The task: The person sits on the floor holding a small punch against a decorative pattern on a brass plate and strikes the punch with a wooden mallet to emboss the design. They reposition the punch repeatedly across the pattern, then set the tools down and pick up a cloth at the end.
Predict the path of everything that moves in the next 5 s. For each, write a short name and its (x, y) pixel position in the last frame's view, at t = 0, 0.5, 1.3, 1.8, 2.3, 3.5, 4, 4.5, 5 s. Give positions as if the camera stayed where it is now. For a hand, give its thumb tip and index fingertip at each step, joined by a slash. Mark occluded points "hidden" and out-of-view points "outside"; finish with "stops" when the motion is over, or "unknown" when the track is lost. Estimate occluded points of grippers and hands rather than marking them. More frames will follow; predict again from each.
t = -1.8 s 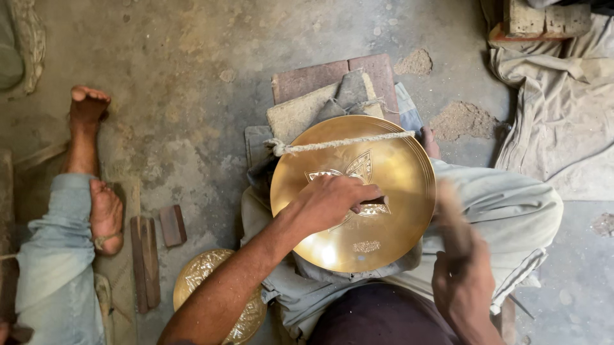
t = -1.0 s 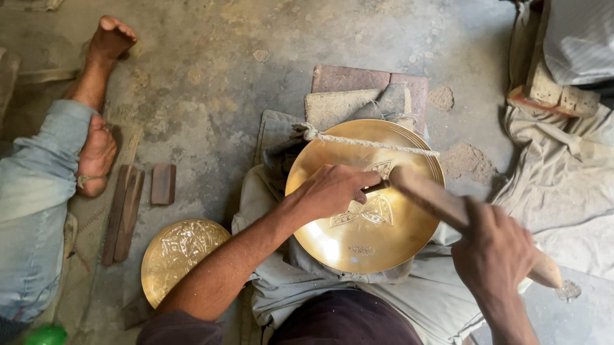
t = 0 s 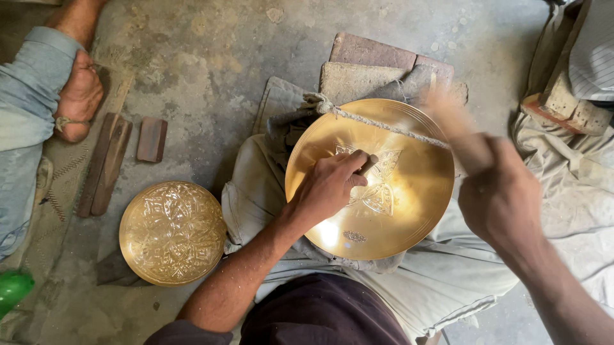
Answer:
wooden mallet stick: (475, 153) (468, 141) (450, 156) (435, 161) (435, 168) (466, 173) (469, 176) (464, 190) (459, 192)
small metal punch: (366, 166) (350, 166) (340, 190) (336, 205) (340, 211) (348, 188) (347, 184) (342, 192) (342, 188)
left hand: (364, 177)/(364, 165) (360, 175)/(351, 165) (357, 185)/(346, 184) (356, 188)/(345, 188) (357, 197)/(348, 196) (361, 190)/(350, 183) stops
right hand: (476, 170)/(470, 144) (464, 135)/(445, 115) (443, 150)/(424, 132) (427, 147)/(415, 135) (426, 163)/(440, 161) (477, 174)/(459, 142) (471, 190)/(453, 158) (473, 193)/(455, 157) (468, 198)/(457, 162)

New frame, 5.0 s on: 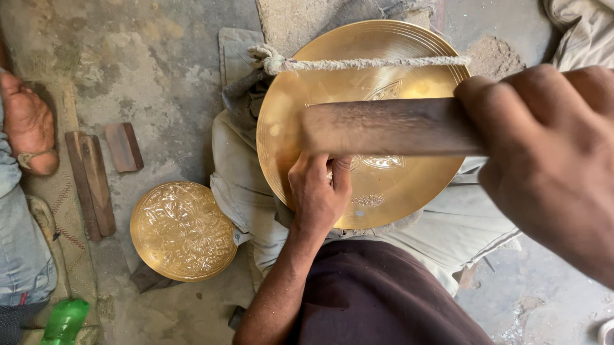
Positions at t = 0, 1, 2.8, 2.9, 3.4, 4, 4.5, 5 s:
wooden mallet stick: (480, 127) (510, 118) (486, 80) (508, 87) (516, 105) (482, 97) (531, 114) (487, 109)
small metal punch: (336, 148) (335, 139) (307, 133) (309, 134) (342, 140) (340, 138) (335, 125) (336, 135)
left hand: (354, 146)/(343, 140) (349, 147)/(339, 137) (334, 136)/(322, 126) (330, 140)/(319, 127) (351, 147)/(339, 134) (351, 143)/(339, 133) (348, 139)/(339, 125) (353, 142)/(338, 130)
right hand: (493, 131)/(471, 88) (526, 125)/(522, 89) (512, 98)/(500, 62) (523, 95)/(515, 63) (544, 115)/(527, 74) (482, 130)/(470, 79) (543, 121)/(536, 81) (508, 107)/(473, 72)

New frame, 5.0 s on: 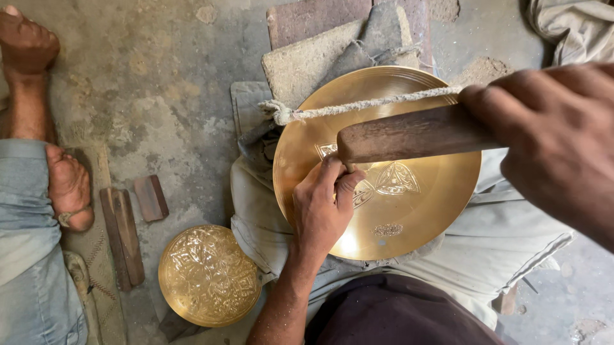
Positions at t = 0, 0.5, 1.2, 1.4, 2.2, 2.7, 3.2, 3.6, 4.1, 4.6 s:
wooden mallet stick: (489, 127) (493, 128) (494, 120) (484, 120) (490, 164) (541, 108) (490, 125) (503, 128) (483, 109) (488, 92)
small metal punch: (347, 166) (348, 166) (345, 165) (346, 165) (341, 174) (346, 159) (345, 159) (351, 152) (336, 161) (344, 155)
left hand: (364, 171)/(349, 161) (361, 174)/(346, 167) (361, 172)/(346, 167) (361, 172)/(346, 167) (354, 173)/(345, 164) (359, 169)/(346, 152) (358, 168)/(344, 159) (359, 158)/(349, 149) (354, 158)/(341, 157) (358, 151)/(345, 152)
right hand: (511, 122)/(469, 95) (526, 140)/(482, 102) (488, 127)/(472, 79) (494, 128)/(476, 92) (521, 183)/(486, 135) (514, 142)/(487, 106) (490, 139)/(481, 92) (533, 142)/(503, 109) (495, 102)/(456, 69) (448, 97)/(405, 83)

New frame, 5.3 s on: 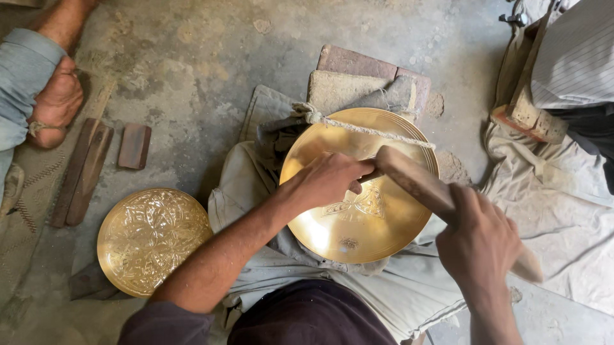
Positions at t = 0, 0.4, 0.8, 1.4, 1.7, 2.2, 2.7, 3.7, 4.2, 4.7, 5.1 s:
wooden mallet stick: (453, 209) (461, 210) (460, 204) (454, 189) (447, 185) (437, 171) (441, 181) (451, 193) (453, 183) (458, 184) (453, 181)
small metal punch: (369, 174) (345, 159) (342, 172) (339, 177) (343, 175) (337, 174) (342, 177) (338, 183) stops
left hand: (349, 182)/(367, 171) (355, 178)/(349, 165) (351, 182)/(344, 165) (347, 184)/(336, 178) (348, 186)/(343, 173) (346, 184)/(337, 174) (347, 189)/(339, 180) stops
right hand: (460, 210)/(459, 184) (459, 226)/(468, 198) (459, 213)/(465, 189) (446, 180)/(436, 160) (448, 186)/(446, 162) (441, 182)/(438, 147) (444, 193)/(439, 168) (447, 189)/(440, 162) (439, 183)/(440, 156) (456, 183)/(444, 159) (443, 182)/(441, 153)

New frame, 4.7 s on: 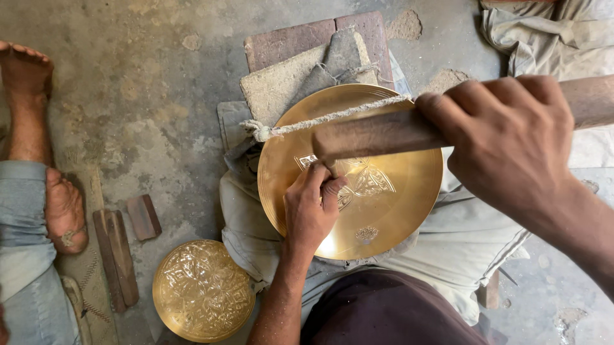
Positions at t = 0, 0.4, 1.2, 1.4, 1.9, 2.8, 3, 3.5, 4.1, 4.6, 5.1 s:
wooden mallet stick: (460, 123) (452, 124) (447, 127) (441, 130) (461, 147) (514, 178) (519, 156) (379, 107) (387, 111) (400, 104) (372, 112)
small metal punch: (330, 168) (331, 170) (333, 171) (331, 170) (321, 175) (298, 174) (305, 170) (319, 180) (325, 178) stops
left hand: (345, 177)/(333, 168) (347, 177)/(333, 171) (349, 180)/(334, 172) (348, 179)/(332, 176) (335, 181)/(323, 180) (313, 166)/(301, 167) (318, 162)/(306, 163) (331, 163)/(321, 166) (337, 162)/(331, 165) (337, 168)/(326, 169) (343, 168)/(337, 171)
right hand: (458, 121)/(433, 101) (442, 129)/(425, 98) (451, 122)/(432, 88) (443, 135)/(434, 100) (477, 149)/(458, 129) (481, 190)/(502, 182) (485, 172)/(512, 152) (360, 121)/(326, 115) (373, 120)/(329, 110) (377, 89)/(344, 86) (388, 102)/(352, 98)

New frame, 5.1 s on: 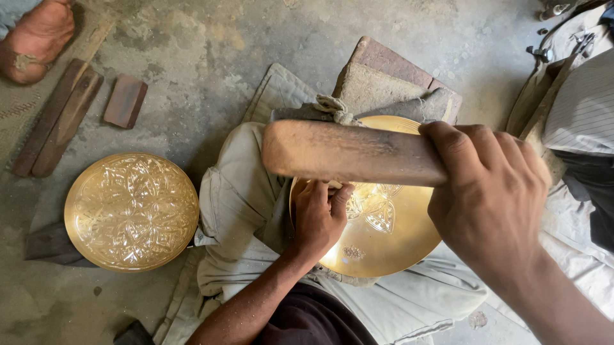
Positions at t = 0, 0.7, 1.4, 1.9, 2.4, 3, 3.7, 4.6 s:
wooden mallet stick: (436, 158) (458, 173) (473, 181) (465, 176) (470, 167) (465, 192) (470, 183) (470, 204)
small metal punch: (334, 185) (336, 194) (343, 189) (348, 186) (352, 186) (352, 198) (355, 190) (354, 199)
left hand: (351, 188)/(342, 187) (355, 190)/(347, 185) (361, 193)/(354, 189) (363, 193)/(354, 184) (368, 196)/(357, 187) (372, 200)/(360, 200) (368, 202)/(357, 191) (366, 210)/(357, 203)
right hand: (453, 159)/(431, 138) (456, 155)/(441, 143) (479, 168)/(461, 153) (476, 172)/(465, 149) (501, 192)/(474, 159) (484, 192)/(466, 156) (483, 182)/(476, 157) (485, 204)/(473, 184)

